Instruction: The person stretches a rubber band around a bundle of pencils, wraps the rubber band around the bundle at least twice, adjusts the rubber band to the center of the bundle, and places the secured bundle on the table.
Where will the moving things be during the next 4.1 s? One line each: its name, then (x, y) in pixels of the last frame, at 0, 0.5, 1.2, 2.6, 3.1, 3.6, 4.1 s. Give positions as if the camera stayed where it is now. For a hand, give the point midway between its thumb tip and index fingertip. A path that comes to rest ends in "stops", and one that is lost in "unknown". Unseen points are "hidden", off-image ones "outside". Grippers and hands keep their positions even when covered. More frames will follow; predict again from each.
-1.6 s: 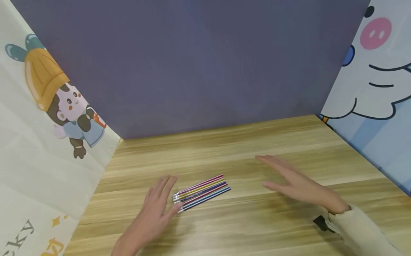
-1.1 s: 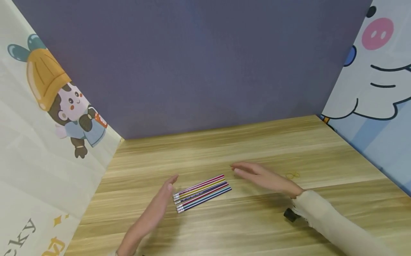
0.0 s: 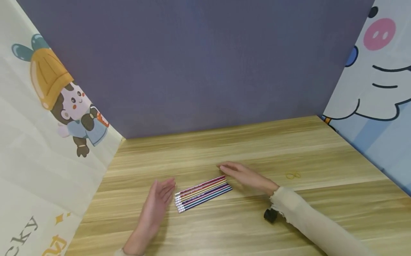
bundle of colorful striped pencils: (204, 193) (204, 194) (210, 193) (211, 197) (211, 197) (214, 195) (215, 196)
left hand: (164, 181) (164, 184) (175, 178) (178, 184) (182, 178) (205, 194) (208, 202)
right hand: (222, 167) (221, 164) (230, 167) (227, 170) (228, 173) (223, 189) (224, 196)

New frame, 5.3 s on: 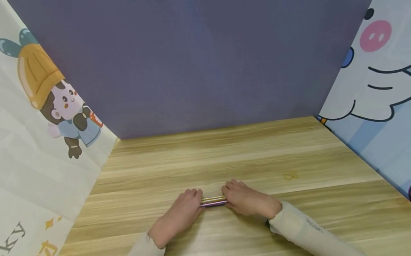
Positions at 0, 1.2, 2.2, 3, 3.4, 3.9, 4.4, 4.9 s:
bundle of colorful striped pencils: (214, 201) (227, 208) (221, 209) (194, 199) (197, 201) (212, 198) stops
yellow rubber band: (290, 176) (290, 176) (290, 176) (288, 177) (266, 176) (232, 199) (251, 189) (236, 196)
left hand: (204, 208) (233, 226) (230, 218) (202, 198) (206, 201) (232, 201) (231, 207) (229, 205)
right hand: (228, 205) (238, 168) (236, 175) (288, 178) (274, 177) (237, 202) (258, 191) (234, 197)

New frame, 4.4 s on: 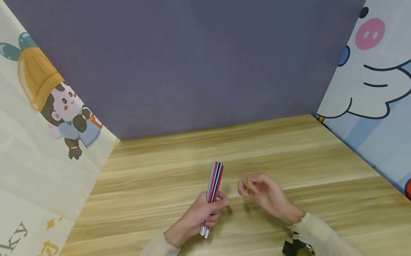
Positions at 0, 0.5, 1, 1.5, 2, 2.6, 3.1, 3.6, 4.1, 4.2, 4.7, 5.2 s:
bundle of colorful striped pencils: (212, 198) (210, 198) (217, 205) (226, 214) (217, 204) (215, 202) (212, 195) (225, 201) (224, 203) (223, 200) (210, 200) (205, 201)
yellow rubber band: (248, 186) (233, 194) (243, 180) (239, 192) (236, 192) (239, 187) (235, 180) (247, 195) (238, 195) (237, 192) (233, 186) (229, 181)
left hand: (229, 205) (226, 203) (233, 216) (238, 225) (224, 217) (224, 215) (223, 201) (225, 208) (219, 206) (218, 204) stops
right hand: (255, 189) (232, 195) (240, 184) (235, 196) (236, 197) (248, 189) (243, 184) (242, 202) (241, 201) (241, 198) (240, 199) (239, 189)

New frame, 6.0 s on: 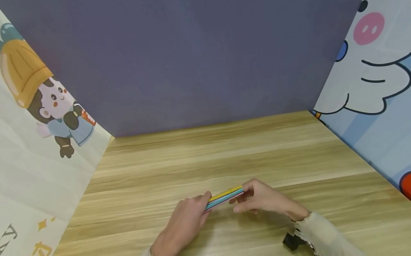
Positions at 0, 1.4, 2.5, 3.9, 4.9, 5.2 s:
bundle of colorful striped pencils: (213, 203) (202, 203) (218, 197) (216, 195) (222, 205) (220, 199)
yellow rubber band: (232, 194) (219, 191) (237, 192) (231, 190) (238, 202) (233, 196)
left hand: (213, 208) (200, 211) (194, 182) (193, 181) (202, 187) (199, 185)
right hand: (235, 208) (232, 195) (233, 191) (238, 190) (231, 204) (231, 199)

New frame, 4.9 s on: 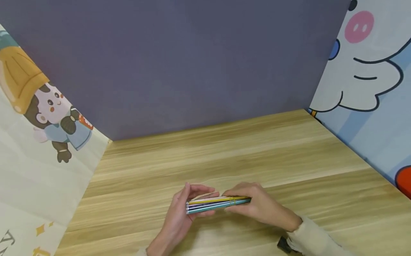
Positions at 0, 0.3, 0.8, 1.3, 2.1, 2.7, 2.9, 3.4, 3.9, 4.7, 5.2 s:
bundle of colorful striped pencils: (218, 204) (217, 199) (216, 200) (217, 198) (219, 205) (224, 209) (223, 204) (235, 224) (222, 203) (222, 204) (222, 207)
yellow rubber band: (234, 201) (230, 195) (228, 197) (230, 195) (230, 202) (234, 205) (232, 201) (245, 226) (229, 201) (228, 202) (228, 206)
left hand: (198, 187) (195, 185) (195, 184) (197, 185) (199, 187) (204, 198) (201, 196) (215, 207) (200, 194) stops
right hand: (227, 203) (228, 198) (229, 200) (229, 200) (227, 204) (229, 207) (232, 202) (230, 219) (232, 205) (227, 206) (226, 210)

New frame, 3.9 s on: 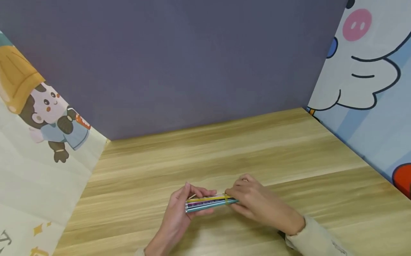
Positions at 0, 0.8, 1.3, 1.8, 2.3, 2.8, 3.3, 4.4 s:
bundle of colorful striped pencils: (219, 202) (220, 204) (219, 206) (217, 202) (216, 199) (219, 201) (222, 198) (223, 193)
left hand: (197, 193) (197, 195) (196, 195) (197, 193) (206, 203) (210, 210) (209, 205) (206, 201)
right hand: (229, 204) (224, 206) (223, 210) (222, 203) (227, 202) (226, 206) (234, 201) (241, 193)

